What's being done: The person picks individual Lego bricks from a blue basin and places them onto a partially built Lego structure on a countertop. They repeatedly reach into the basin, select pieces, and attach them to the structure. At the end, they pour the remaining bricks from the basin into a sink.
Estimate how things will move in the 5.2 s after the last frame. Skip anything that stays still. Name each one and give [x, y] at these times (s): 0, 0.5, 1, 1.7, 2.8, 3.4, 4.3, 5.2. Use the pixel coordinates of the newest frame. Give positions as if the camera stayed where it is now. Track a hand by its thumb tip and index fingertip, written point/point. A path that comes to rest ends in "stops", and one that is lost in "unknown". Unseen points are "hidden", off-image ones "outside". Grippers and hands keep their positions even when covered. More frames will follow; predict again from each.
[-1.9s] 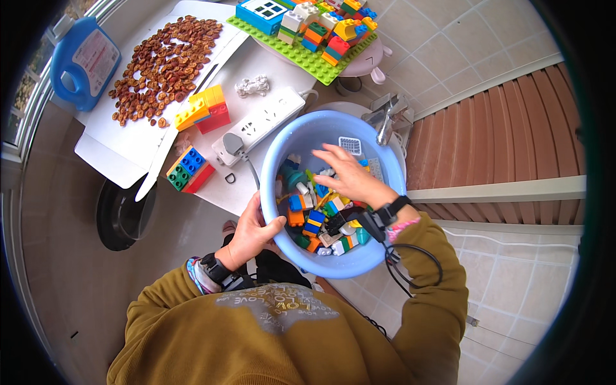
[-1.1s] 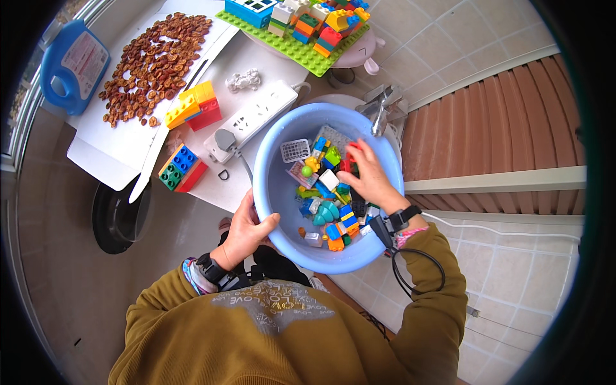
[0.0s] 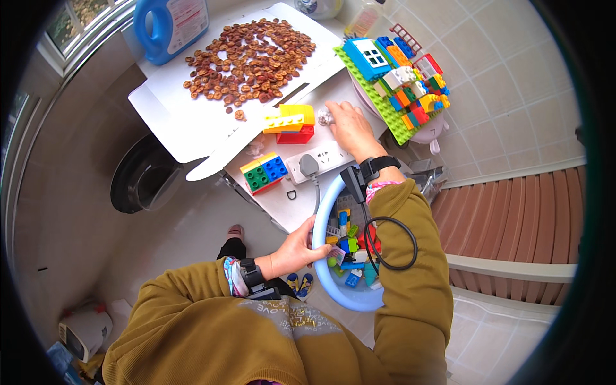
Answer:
crumpled white wipe: [256, 147] [256, 147] hidden hidden hidden hidden [358, 180] [379, 234]
left hand: [331, 249]/[325, 217] [334, 250]/[328, 217] [334, 249]/[330, 221] [325, 247]/[320, 219] [338, 249]/[335, 217] [341, 251]/[337, 221] [332, 250]/[328, 217] [325, 247]/[321, 216]
right hand: [334, 123]/[331, 107] [328, 124]/[326, 113] [286, 118]/[284, 119] [423, 201]/[419, 191] [244, 158]/[261, 157] [251, 161]/[275, 155] [370, 182]/[369, 176] [397, 233]/[391, 227]

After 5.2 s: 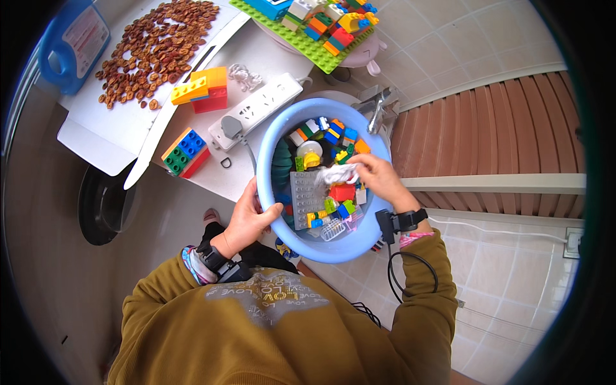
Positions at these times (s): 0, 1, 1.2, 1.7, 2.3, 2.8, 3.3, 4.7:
crumpled white wipe: [339, 174] [353, 197] [365, 185] [357, 193] [357, 203] [345, 209] [350, 203] [352, 203]
right hand: [358, 169]/[351, 164] [361, 195]/[359, 192] [369, 192]/[363, 179] [359, 200]/[363, 197] [359, 199]/[364, 200] [352, 211]/[349, 205] [353, 200]/[355, 195] [352, 191]/[361, 195]

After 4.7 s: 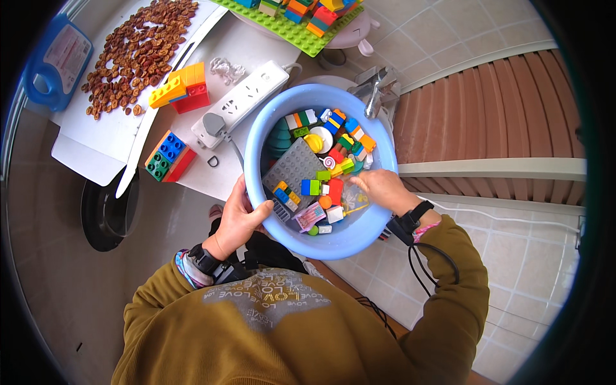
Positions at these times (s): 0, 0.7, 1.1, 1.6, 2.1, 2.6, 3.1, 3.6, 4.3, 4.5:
crumpled white wipe: [353, 193] hidden hidden hidden [408, 183] [365, 156] [349, 162] [346, 168] [376, 176] hidden
gray Lego baseplate with bricks: [292, 173] [292, 173] [309, 182] [346, 172] [363, 175] [314, 169] [295, 184] [302, 187] [359, 198] [420, 182]
left hand: [272, 203]/[257, 169] [272, 201]/[255, 169] [273, 202]/[257, 169] [271, 200]/[256, 168] [270, 199]/[259, 170] [278, 192]/[258, 173] [279, 196]/[258, 172] [274, 196]/[258, 172] stops
right hand: [353, 181]/[363, 184] [309, 159]/[288, 144] [337, 182]/[331, 170] [385, 173]/[383, 165] [395, 174]/[396, 162] [347, 151]/[338, 148] [328, 167]/[319, 157] [327, 177]/[322, 163] [353, 175]/[352, 164] [387, 171]/[389, 158]

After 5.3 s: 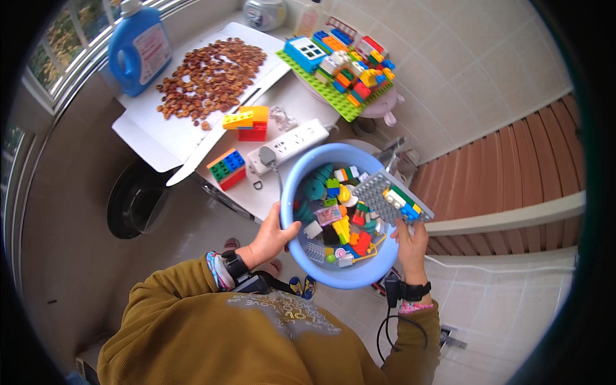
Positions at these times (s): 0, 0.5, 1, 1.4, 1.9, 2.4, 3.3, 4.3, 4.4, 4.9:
crumpled white wipe: hidden hidden hidden hidden [430, 241] [413, 231] hidden [399, 219] [396, 212] [386, 213]
gray Lego baseplate with bricks: [392, 199] [371, 209] [369, 211] [393, 206] [418, 196] [387, 205] [380, 196] [368, 184] [362, 182] [347, 192]
right hand: [396, 221]/[398, 219] [397, 223]/[394, 210] [396, 217]/[394, 204] [413, 219]/[416, 207] [428, 218]/[419, 219] [403, 220]/[397, 223] [398, 207]/[395, 212] [393, 195]/[387, 193] [389, 189]/[381, 185] [374, 194]/[367, 192]

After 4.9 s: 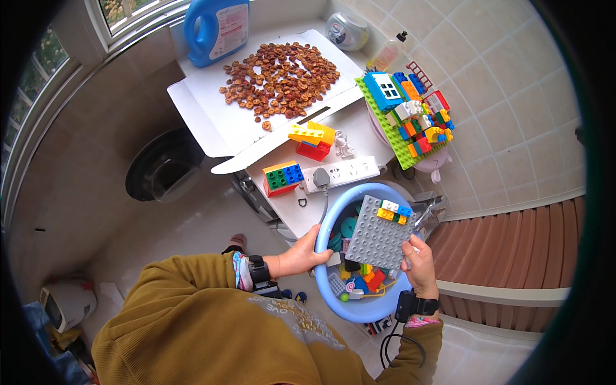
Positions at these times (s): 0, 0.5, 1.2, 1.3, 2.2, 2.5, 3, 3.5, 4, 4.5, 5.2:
crumpled white wipe: [408, 262] hidden hidden hidden [448, 145] [445, 145] [443, 146] hidden hidden hidden hidden
gray Lego baseplate with bricks: [381, 233] [372, 240] [408, 245] [393, 250] [430, 108] [423, 109] stops
bunch of multicolored Lego bricks: hidden hidden hidden hidden hidden hidden hidden [388, 247] [378, 249] [393, 254] [394, 227]
right hand: [404, 242]/[398, 237] [396, 246]/[393, 240] [417, 264]/[416, 264] [412, 263]/[412, 267] [451, 122]/[446, 126] [445, 120]/[441, 127] [447, 120]/[442, 128] [406, 234]/[403, 226] [375, 249]/[384, 240] [395, 263]/[400, 255] [391, 225]/[393, 222]

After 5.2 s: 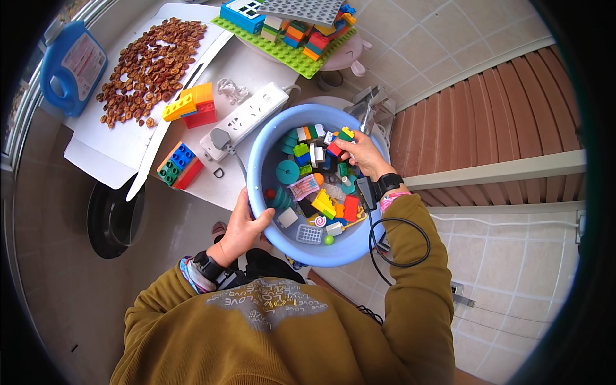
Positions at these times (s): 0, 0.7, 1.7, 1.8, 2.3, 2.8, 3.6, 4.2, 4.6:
bunch of multicolored Lego bricks: [341, 142] [393, 142] [434, 152] [355, 183] [356, 178] [351, 176] [366, 40] [316, 59] [294, 46]
right hand: [337, 142]/[339, 138] [380, 155]/[387, 133] [419, 164]/[411, 136] [358, 180]/[361, 158] [360, 184]/[360, 161] [351, 181]/[348, 160] [361, 44]/[364, 31] [311, 70]/[316, 52] [289, 58]/[301, 43]

